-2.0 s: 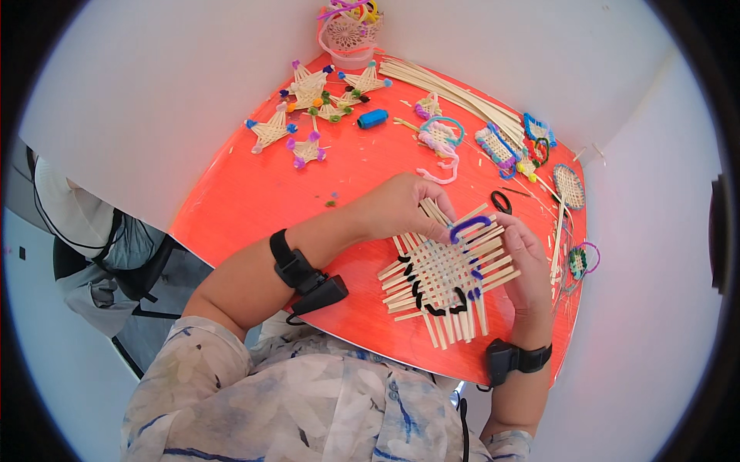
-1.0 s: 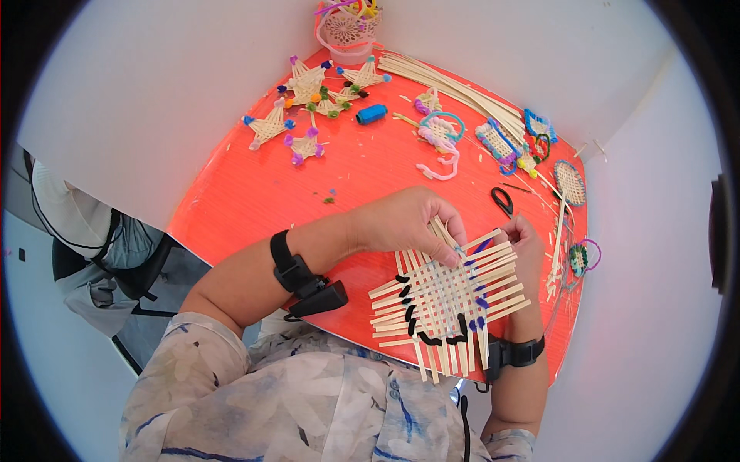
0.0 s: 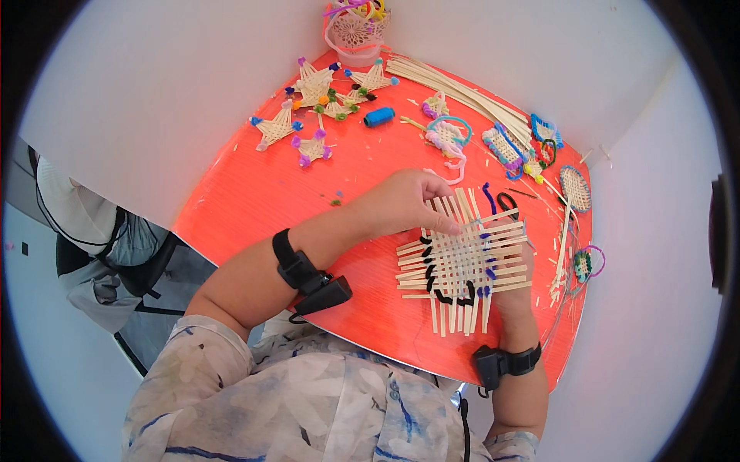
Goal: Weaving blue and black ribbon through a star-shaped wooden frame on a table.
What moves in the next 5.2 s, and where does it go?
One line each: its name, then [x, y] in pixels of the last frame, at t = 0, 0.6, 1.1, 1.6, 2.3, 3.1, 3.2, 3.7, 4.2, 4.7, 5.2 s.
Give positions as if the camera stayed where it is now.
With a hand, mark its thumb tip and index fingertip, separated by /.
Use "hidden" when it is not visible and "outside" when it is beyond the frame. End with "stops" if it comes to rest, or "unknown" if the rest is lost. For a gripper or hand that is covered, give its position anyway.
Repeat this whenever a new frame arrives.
woven wooden stick frame: [459, 261] [451, 255] [440, 260] [441, 252] [433, 281] [412, 304] [411, 305] [409, 302] [417, 279] [414, 286] [420, 280]
dark blue pipe cleaner: [490, 202] [498, 202] [480, 211] [496, 205] [465, 285] [477, 250] [479, 250] [481, 252] [468, 230] [463, 230] [465, 222]
left hand: [457, 230]/[454, 217] [451, 225]/[448, 189] [447, 230]/[459, 200] [447, 234]/[452, 188] [435, 259]/[438, 247] [417, 285]/[408, 271] [417, 285]/[410, 271] [415, 280]/[416, 268] [421, 256]/[422, 245] [420, 260]/[415, 253] [418, 255]/[418, 248]
right hand: [484, 244]/[485, 236] [478, 245]/[483, 236] [468, 250]/[473, 214] [472, 244]/[473, 219] [471, 253]/[468, 246] [454, 284]/[448, 278] [456, 285]/[447, 279] [449, 293]/[444, 286] [454, 273]/[449, 258] [449, 279]/[447, 266] [456, 263]/[455, 257]

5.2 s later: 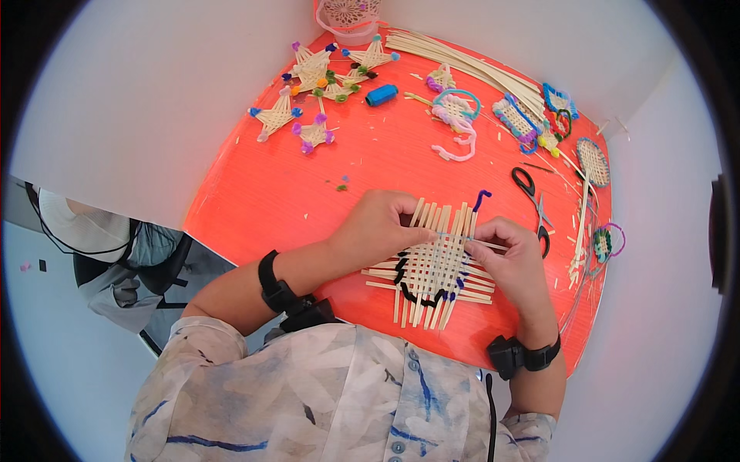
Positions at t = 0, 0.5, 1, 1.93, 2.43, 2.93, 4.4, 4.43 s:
woven wooden stick frame: [434, 264] [446, 260] [471, 204] [469, 196] [452, 231] [449, 262] [443, 260] [442, 260]
dark blue pipe cleaner: [479, 202] [488, 199] [506, 196] [501, 188] [494, 178] [514, 225] [480, 237] [480, 237]
left hand: [430, 239]/[431, 230] [444, 237]/[440, 216] [455, 179]/[459, 173] [446, 169]/[448, 155] [448, 195]/[447, 189] [455, 234]/[448, 228] [445, 229]/[436, 220] [445, 229]/[436, 219]
right hand: [470, 245]/[469, 239] [482, 236]/[482, 234] [558, 197]/[527, 179] [502, 219]/[491, 217] [516, 214]/[490, 208] [534, 205]/[521, 196] [490, 236]/[490, 231] [488, 236]/[489, 231]

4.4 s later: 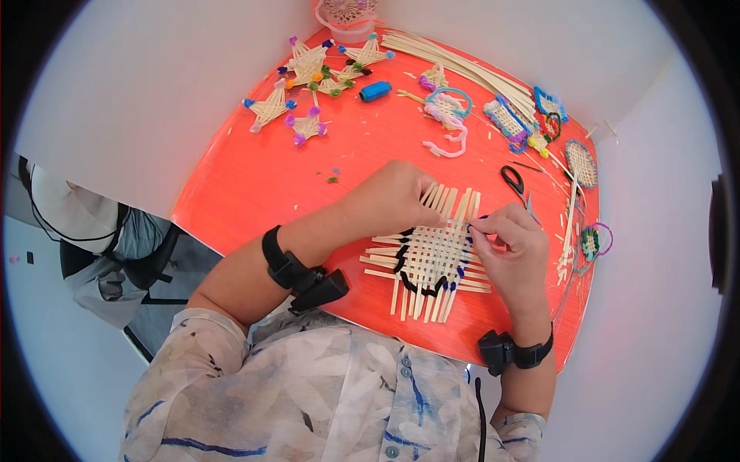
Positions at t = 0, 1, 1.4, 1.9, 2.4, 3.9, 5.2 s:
woven wooden stick frame: [431, 254] [430, 256] [432, 255] [440, 252] [441, 280] [436, 264] [427, 273]
dark blue pipe cleaner: [469, 231] [469, 244] [473, 239] [487, 244] [489, 266] [476, 254] [465, 270]
left hand: [434, 224]/[426, 214] [441, 228]/[436, 219] [436, 228]/[433, 219] [442, 225]/[438, 218] [446, 253]/[445, 247] [441, 239]/[436, 228] [444, 248]/[434, 240]
right hand: [478, 230]/[478, 225] [484, 240]/[480, 231] [482, 238]/[481, 227] [486, 241]/[476, 234] [489, 239]/[484, 229] [483, 246]/[486, 254] [467, 253]/[473, 260]

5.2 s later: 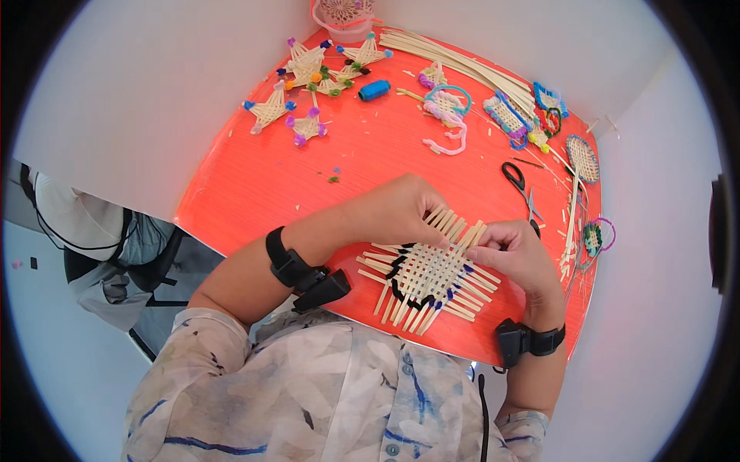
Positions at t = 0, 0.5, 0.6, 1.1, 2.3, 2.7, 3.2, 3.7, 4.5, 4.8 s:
woven wooden stick frame: [429, 271] [427, 267] [429, 266] [423, 264] [429, 249] [434, 238] [443, 238] [444, 243] stops
dark blue pipe cleaner: [467, 268] [466, 261] [466, 260] [474, 234] [461, 233] [478, 218] [481, 205] [474, 209] stops
left hand: [446, 246]/[435, 238] [442, 241]/[435, 233] [443, 242]/[437, 234] [438, 242]/[432, 233] [440, 225]/[435, 216] [440, 211]/[439, 202] [444, 209]/[444, 202] [447, 213]/[449, 204] [448, 211]/[438, 207] [452, 216]/[436, 210]
right hand: [469, 250]/[475, 258] [471, 241]/[471, 241] [472, 240]/[470, 239] [487, 226]/[491, 219] [455, 249]/[449, 235] [478, 224]/[460, 208] [488, 208]/[491, 191] [487, 213]/[486, 204] [478, 224]/[485, 219] [479, 226]/[486, 220]

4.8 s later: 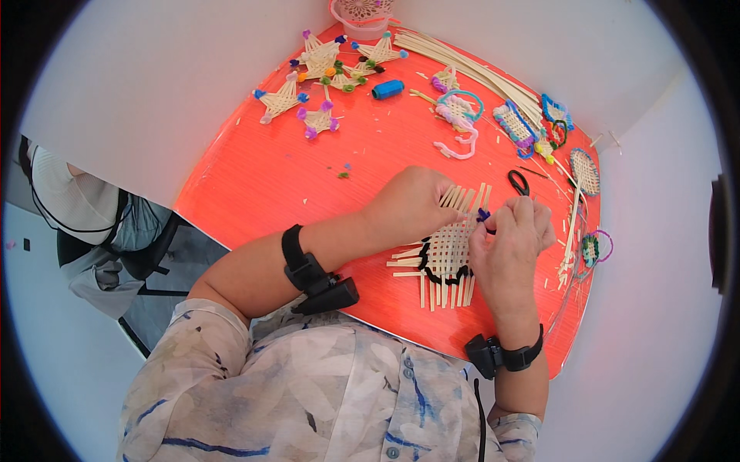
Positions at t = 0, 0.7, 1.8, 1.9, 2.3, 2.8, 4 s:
woven wooden stick frame: [450, 247] [450, 246] [449, 261] [449, 263] [449, 282] [445, 261] [441, 262]
dark blue pipe cleaner: [483, 216] [483, 224] [483, 246] [483, 248] [487, 270] [483, 242] [480, 243]
left hand: [459, 219]/[444, 212] [461, 216]/[452, 211] [460, 234]/[460, 228] [460, 238]/[460, 231] [460, 258]/[462, 251] [458, 235]/[454, 227] [455, 234]/[452, 226]
right hand: [485, 230]/[493, 225] [476, 225]/[486, 218] [499, 230]/[487, 224] [492, 238]/[482, 232] [473, 249]/[471, 248] [494, 225]/[492, 210] [482, 245]/[478, 243]

